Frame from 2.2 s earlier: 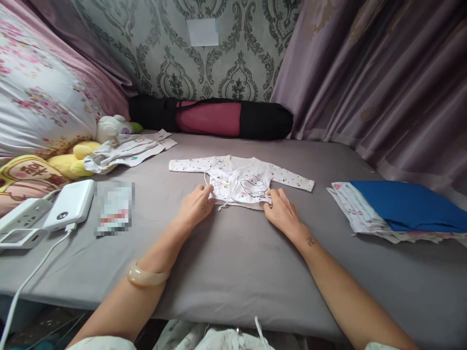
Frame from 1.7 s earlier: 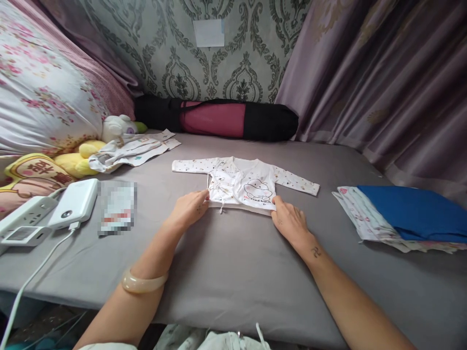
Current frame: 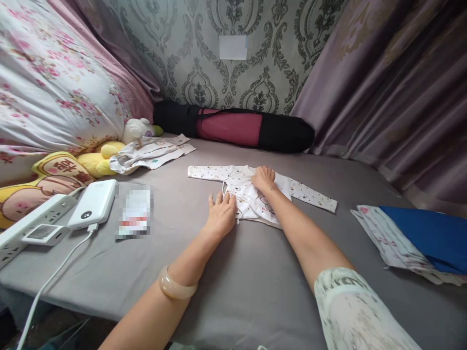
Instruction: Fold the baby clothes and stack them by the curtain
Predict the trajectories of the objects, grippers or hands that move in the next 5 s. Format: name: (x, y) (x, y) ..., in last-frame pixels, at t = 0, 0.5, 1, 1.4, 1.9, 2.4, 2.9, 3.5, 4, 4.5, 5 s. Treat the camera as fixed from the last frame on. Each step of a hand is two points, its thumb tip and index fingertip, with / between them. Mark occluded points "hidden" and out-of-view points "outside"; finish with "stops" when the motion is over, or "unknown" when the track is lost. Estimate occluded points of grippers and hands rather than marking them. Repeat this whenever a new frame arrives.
left hand: (234, 208)/(236, 200) (233, 209)/(235, 205) (236, 205)/(238, 204) (236, 208)/(237, 197) (245, 209)/(246, 211) (241, 211)/(247, 213) (240, 211)/(251, 204) (242, 211)/(250, 210) (243, 215)/(258, 212) (242, 216)/(257, 214) (242, 216)/(257, 216)
right hand: (257, 176)/(256, 174) (260, 174)/(259, 171) (245, 173)/(243, 170) (232, 177)/(239, 169) (252, 187)/(252, 192) (256, 205)/(252, 206) (253, 217)/(247, 216) (294, 224)/(290, 223) (287, 230)/(283, 229) (271, 193)/(268, 195) (262, 180)/(259, 178)

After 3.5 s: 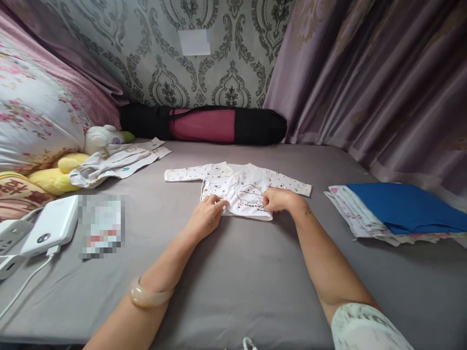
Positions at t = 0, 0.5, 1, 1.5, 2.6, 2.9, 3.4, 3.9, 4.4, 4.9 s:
right hand: (271, 213)/(268, 212) (265, 219)/(261, 219) (247, 186)/(246, 189) (241, 175)/(238, 173) (234, 169)/(235, 168) (235, 170)/(228, 169) (215, 171)/(219, 165) (233, 163)/(235, 156) (243, 171)/(250, 165) (232, 200)/(233, 187)

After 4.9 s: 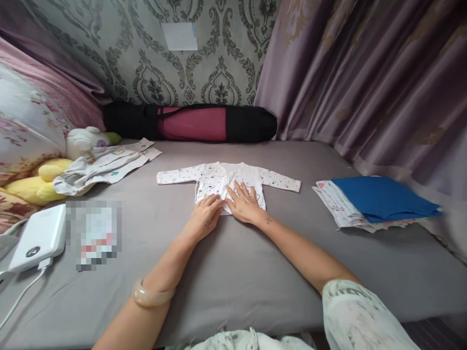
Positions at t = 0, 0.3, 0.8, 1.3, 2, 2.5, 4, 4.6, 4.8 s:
right hand: (226, 200)/(227, 187) (227, 200)/(227, 187) (237, 195)/(239, 183) (229, 197)/(226, 190) (227, 201)/(224, 204) (229, 200)/(225, 202) (292, 183)/(291, 181) (293, 163)/(290, 159) (285, 157)/(282, 154)

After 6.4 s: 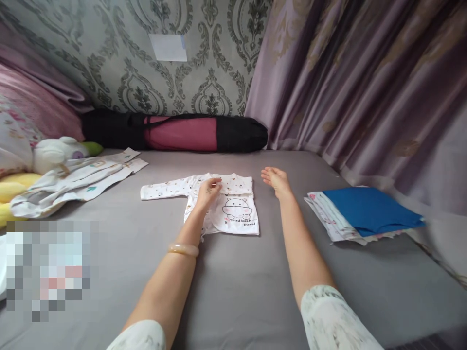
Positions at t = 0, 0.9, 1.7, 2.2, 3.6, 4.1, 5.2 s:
left hand: (222, 185)/(222, 181) (214, 189)/(216, 182) (215, 186)/(215, 187) (201, 182)/(201, 180) unknown
right hand: (269, 169)/(264, 169) (237, 188)/(242, 180) (229, 186)/(234, 176) (226, 184)/(230, 176) (196, 187)/(199, 178) (200, 181)/(201, 173) (191, 184)/(192, 179)

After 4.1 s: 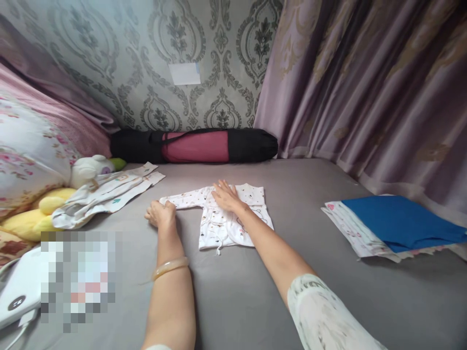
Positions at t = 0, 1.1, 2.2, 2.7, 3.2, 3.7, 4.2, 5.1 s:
left hand: (168, 201)/(162, 202) (164, 190)/(166, 184) (202, 175)/(202, 177) (198, 181)/(202, 181) (211, 200)/(214, 188) (209, 203)/(212, 189) (226, 196)/(230, 189) (230, 197)/(224, 189)
right hand: (213, 192)/(214, 184) (205, 195)/(205, 190) (227, 187)/(222, 188) (231, 186)/(229, 187) unknown

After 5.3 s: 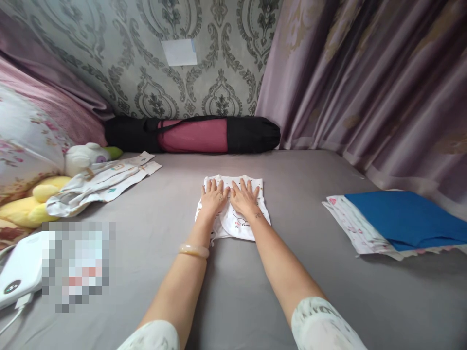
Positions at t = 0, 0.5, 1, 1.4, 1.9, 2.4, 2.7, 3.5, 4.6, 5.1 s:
white patterned baby shirt: (233, 207) (233, 207) (233, 207) (233, 207) (233, 207) (233, 207) (233, 207) (233, 207) (232, 207) (233, 195)
left hand: (228, 189)/(222, 182) (222, 187)/(213, 181) (226, 188)/(220, 181) (226, 187)/(221, 184) (228, 187)/(224, 179) (229, 205)/(227, 190) (229, 224)/(229, 206) (226, 243)/(228, 218) (199, 235)/(203, 231) (202, 202)/(206, 199)
right hand: (233, 189)/(232, 182) (242, 187)/(251, 180) (231, 187)/(232, 179) (232, 186)/(234, 180) (239, 186)/(243, 177) (238, 206)/(236, 192) (236, 223)/(232, 207) (241, 245)/(232, 227) (270, 235)/(256, 230) (263, 200)/(256, 194)

